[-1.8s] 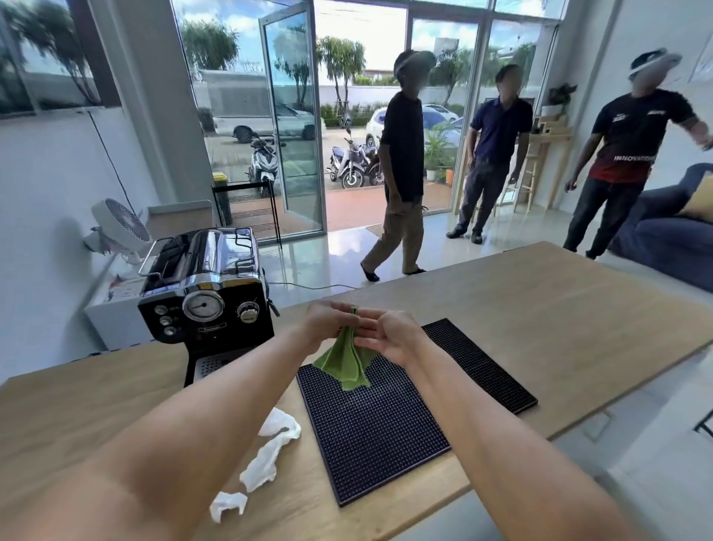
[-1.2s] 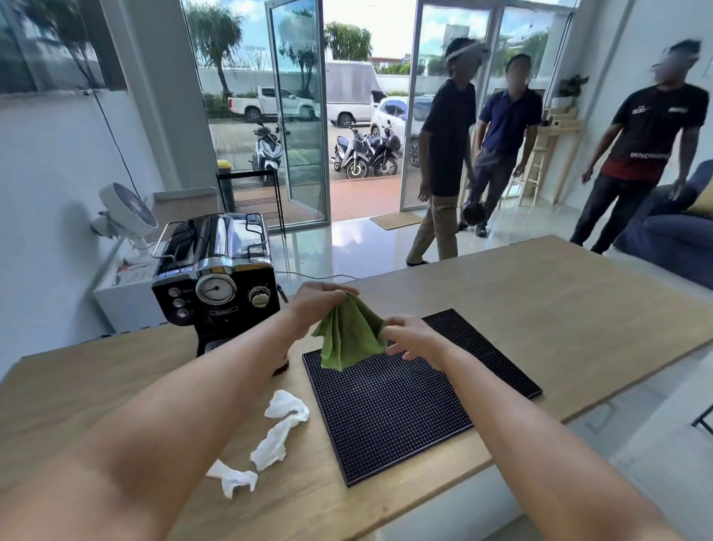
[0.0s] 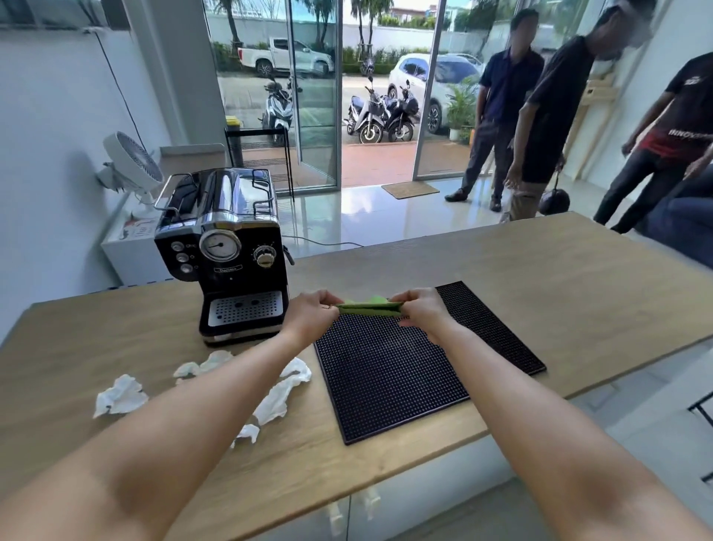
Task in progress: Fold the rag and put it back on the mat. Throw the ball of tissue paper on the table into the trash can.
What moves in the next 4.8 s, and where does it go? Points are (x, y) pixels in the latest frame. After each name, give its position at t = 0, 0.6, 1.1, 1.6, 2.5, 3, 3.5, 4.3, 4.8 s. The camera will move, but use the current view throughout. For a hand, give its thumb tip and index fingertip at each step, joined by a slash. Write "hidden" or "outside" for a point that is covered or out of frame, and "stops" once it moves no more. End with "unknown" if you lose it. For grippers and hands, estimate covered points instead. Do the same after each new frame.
green rag: (369, 307) (370, 381) stops
long twisted white tissue: (282, 389) (282, 389) (289, 373) (271, 384) hidden hidden hidden hidden hidden
long twisted white tissue: (245, 433) (245, 433) (245, 433) (91, 433) hidden hidden hidden hidden hidden
crumpled white tissue: (120, 396) (120, 396) (120, 396) (120, 396) (112, 410) (85, 454) outside outside outside
rounded white tissue wad: hidden (124, 473) (124, 473) (124, 473) (131, 479) (83, 536) outside outside outside
left hand: (334, 312)/(344, 310) (359, 430)/(359, 421) (292, 396)/(293, 382) (220, 426)/(225, 421) (98, 487)/(111, 472) outside outside outside outside
right hand: (409, 312)/(391, 305) (408, 403)/(404, 405) (325, 383)/(331, 356) (281, 383)/(274, 380) (119, 408)/(88, 392) (93, 457)/(102, 448) outside outside outside

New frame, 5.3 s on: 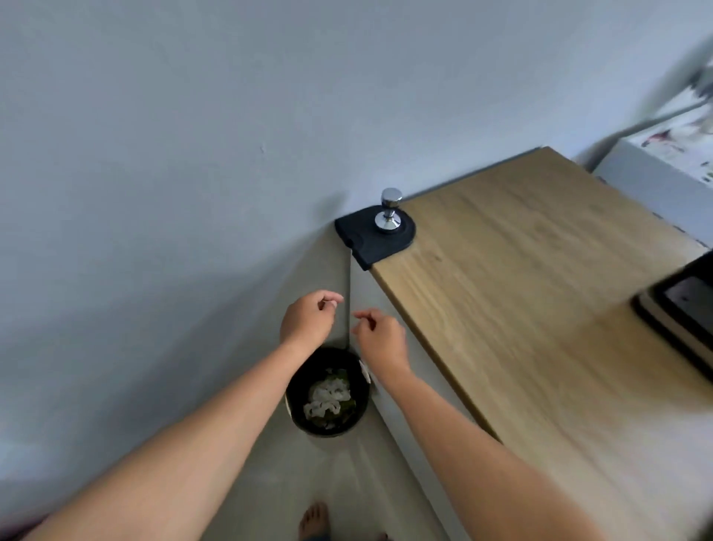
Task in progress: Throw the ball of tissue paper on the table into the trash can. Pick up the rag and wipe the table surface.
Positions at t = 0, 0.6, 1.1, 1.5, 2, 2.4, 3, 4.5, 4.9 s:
green rag: outside outside outside outside (652, 452) (650, 430) (535, 367) (543, 211) (603, 206)
left hand: (331, 302)/(343, 301) (668, 380)/(663, 383) outside outside (649, 385)/(648, 346) (530, 296)/(525, 265) (482, 266)/(485, 240) (471, 209)/(463, 187) (472, 205)/(463, 183)
right hand: (366, 322)/(354, 316) outside outside outside (704, 465)/outside (599, 408)/(650, 395) (506, 376)/(521, 343) (513, 210)/(539, 201) (573, 205)/(599, 199)

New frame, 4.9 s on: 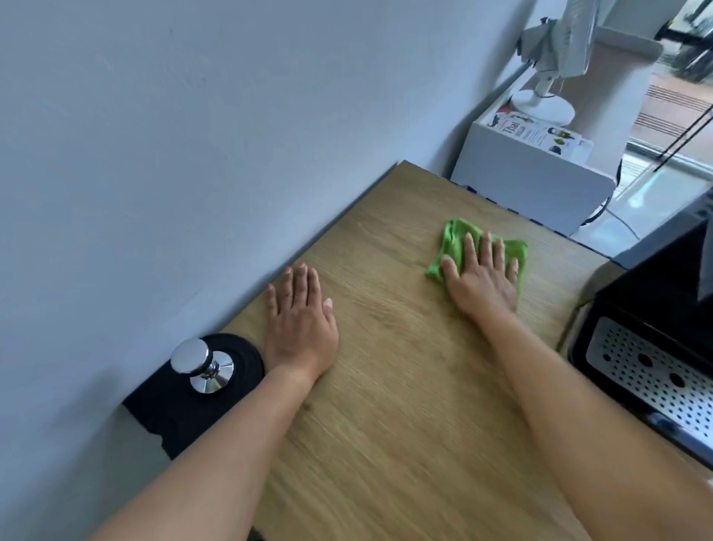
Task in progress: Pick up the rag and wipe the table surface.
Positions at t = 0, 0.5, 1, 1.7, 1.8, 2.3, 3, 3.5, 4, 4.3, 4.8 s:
green rag: (479, 255) (425, 290) (418, 399) (417, 522) (506, 476) outside outside outside outside (534, 459) (566, 473)
left hand: (327, 298)/(307, 265) (322, 299)/(305, 268) (319, 316)/(307, 281) (319, 350)/(315, 314) (327, 357)/(322, 322) (413, 431)/(419, 389) (465, 447)/(467, 398) (464, 442)/(469, 393) (376, 401)/(363, 354) (371, 404)/(361, 356) (368, 408)/(361, 358)
right hand: (447, 255)/(471, 233) (410, 300)/(406, 267) (394, 423)/(391, 371) outside/(394, 490) (465, 473)/(482, 421) outside outside/(648, 528) outside/(644, 516) outside (488, 452)/(523, 411) (519, 464)/(554, 424)

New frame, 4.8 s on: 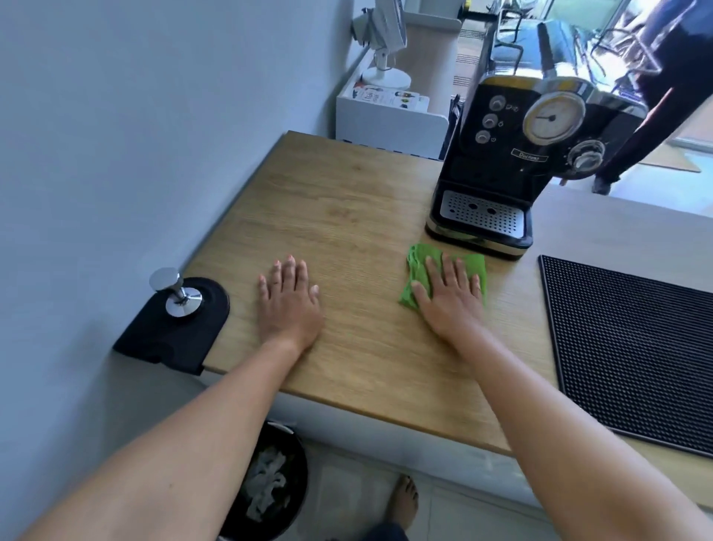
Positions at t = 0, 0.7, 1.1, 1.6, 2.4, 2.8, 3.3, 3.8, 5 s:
green rag: (443, 277) (401, 255) (345, 307) (313, 221) (345, 293) (398, 319) (402, 320) (409, 328) (628, 364)
left hand: (313, 284)/(297, 258) (278, 290)/(266, 265) (270, 277)/(258, 252) (266, 276)/(250, 252) (271, 288)/(261, 264) (377, 361)/(381, 325) (359, 361)/(349, 363) (373, 370)/(381, 338) (574, 319)/(613, 315)
right hand: (416, 281)/(432, 255) (378, 261)/(389, 235) (338, 328)/(326, 295) (287, 233)/(297, 210) (320, 329)/(335, 275) (377, 364)/(394, 300) (428, 370)/(427, 351) (456, 364)/(449, 359) (679, 365)/(670, 337)

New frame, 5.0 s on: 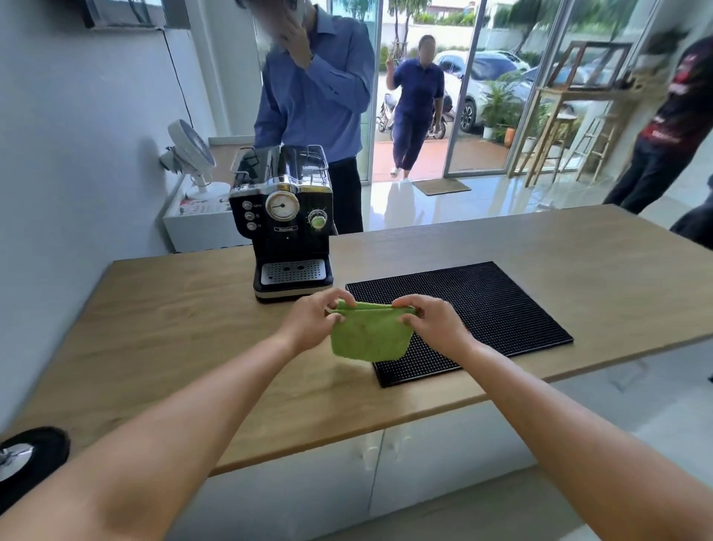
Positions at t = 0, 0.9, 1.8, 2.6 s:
green rag: (371, 330) (421, 310) (404, 318) (408, 333)
left hand: (341, 317)/(354, 306) (404, 289)/(388, 292) (386, 342)/(386, 340) (399, 371)/(393, 354)
right hand: (402, 318)/(393, 305) (456, 284)/(451, 282) (443, 330)/(433, 330) (442, 355)/(441, 358)

